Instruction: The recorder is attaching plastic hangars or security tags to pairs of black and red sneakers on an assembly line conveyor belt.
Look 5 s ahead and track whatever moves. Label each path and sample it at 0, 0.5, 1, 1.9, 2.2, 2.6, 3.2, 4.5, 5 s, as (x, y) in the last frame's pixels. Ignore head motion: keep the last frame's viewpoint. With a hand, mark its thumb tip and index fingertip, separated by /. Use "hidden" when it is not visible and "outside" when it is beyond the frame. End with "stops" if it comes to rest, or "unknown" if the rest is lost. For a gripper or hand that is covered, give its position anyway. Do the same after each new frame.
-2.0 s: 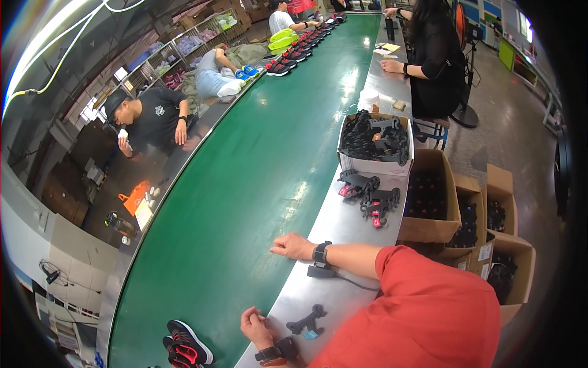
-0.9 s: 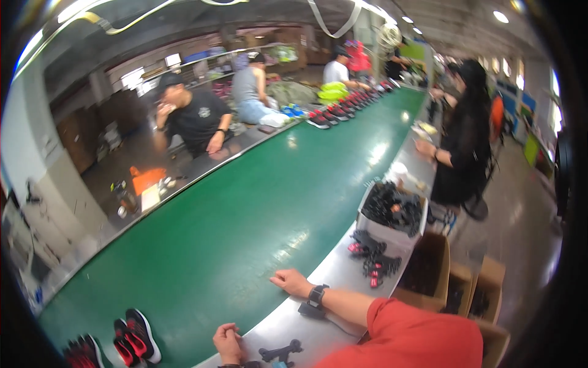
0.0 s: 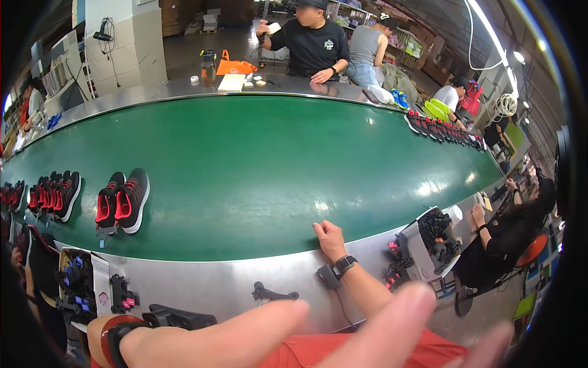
left hand: (400, 344)/(435, 335) outside (462, 305)/(450, 300) (440, 292)/(478, 242) (487, 303)/(510, 267) (448, 315)/(479, 314) (422, 341)/(460, 320) (419, 346)/(457, 326) unknown

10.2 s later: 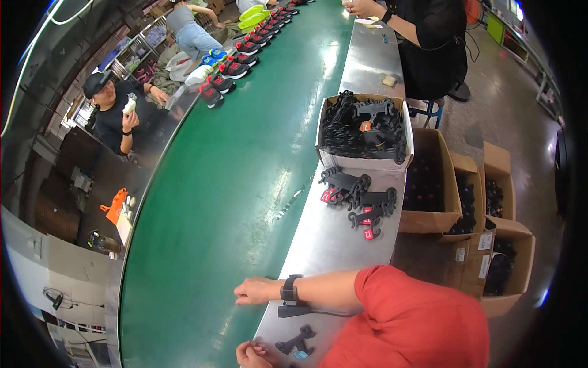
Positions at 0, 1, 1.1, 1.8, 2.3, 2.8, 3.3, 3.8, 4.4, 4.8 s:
black plastic shoe hanger with light blue size tag: (296, 343) (301, 335) (300, 337) (281, 356) outside outside hidden hidden hidden hidden
left hand: (250, 348)/(250, 344) (301, 356)/(297, 340) (290, 352)/(296, 343) (295, 358)/(278, 352) outside outside outside (310, 359)/(311, 353) (300, 331)/(303, 326) (297, 335)/(301, 331)
right hand: (238, 302)/(249, 297) (239, 302)/(247, 297) (240, 301)/(246, 295) (243, 287)/(255, 278) (243, 263)/(256, 261) (244, 254)/(257, 250) (248, 286)/(256, 279) (244, 292)/(254, 285) (244, 304)/(253, 298) (245, 313)/(251, 307)

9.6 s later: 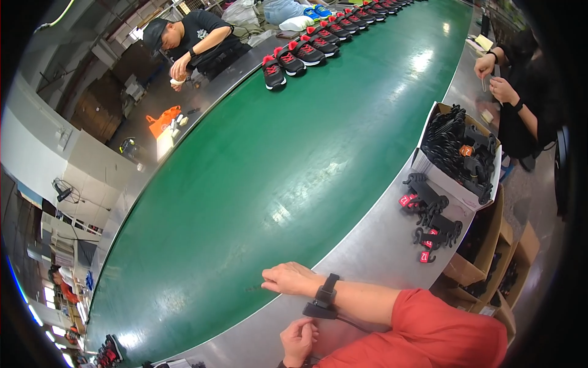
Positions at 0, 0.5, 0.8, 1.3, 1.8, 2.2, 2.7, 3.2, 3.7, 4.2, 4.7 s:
left hand: (309, 324)/(312, 320) (310, 321)/(315, 319) (302, 319)/(308, 319) (299, 317)/(304, 318) (276, 269)/(258, 256) (287, 259)/(275, 244) (288, 262)/(286, 245) (294, 265)/(290, 248) (296, 265)/(294, 250) (293, 267)/(294, 256) (291, 266)/(291, 258)
right hand: (265, 285)/(274, 280) (267, 281)/(275, 277) (262, 283)/(270, 280) (260, 282)/(268, 279) (252, 260)/(249, 262) (279, 265)/(263, 240) (263, 260)/(263, 268) (262, 260)/(267, 271) (263, 257)/(266, 268) (267, 261)/(268, 271) (265, 264)/(266, 273)

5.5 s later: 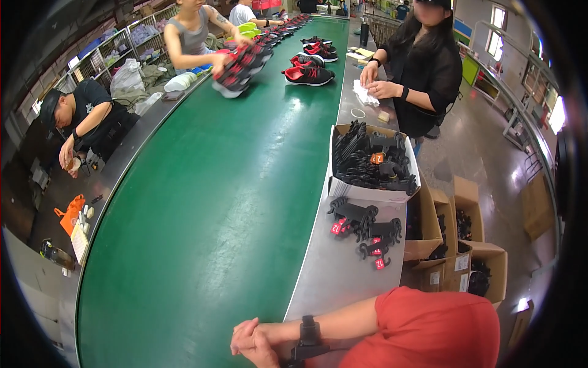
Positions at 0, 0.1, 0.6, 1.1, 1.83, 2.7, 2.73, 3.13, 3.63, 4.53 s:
left hand: (260, 331)/(257, 320) (257, 332)/(255, 320) (257, 332)/(256, 323) (256, 334)/(243, 318) outside unknown
right hand: (239, 347)/(242, 352) (240, 347)/(242, 353) (236, 349)/(235, 354) (235, 347)/(227, 349) (235, 333)/(227, 327) (236, 339)/(236, 340) (235, 341)/(235, 341) (238, 345)/(240, 342) (240, 346)/(241, 344) (238, 350)/(237, 347)

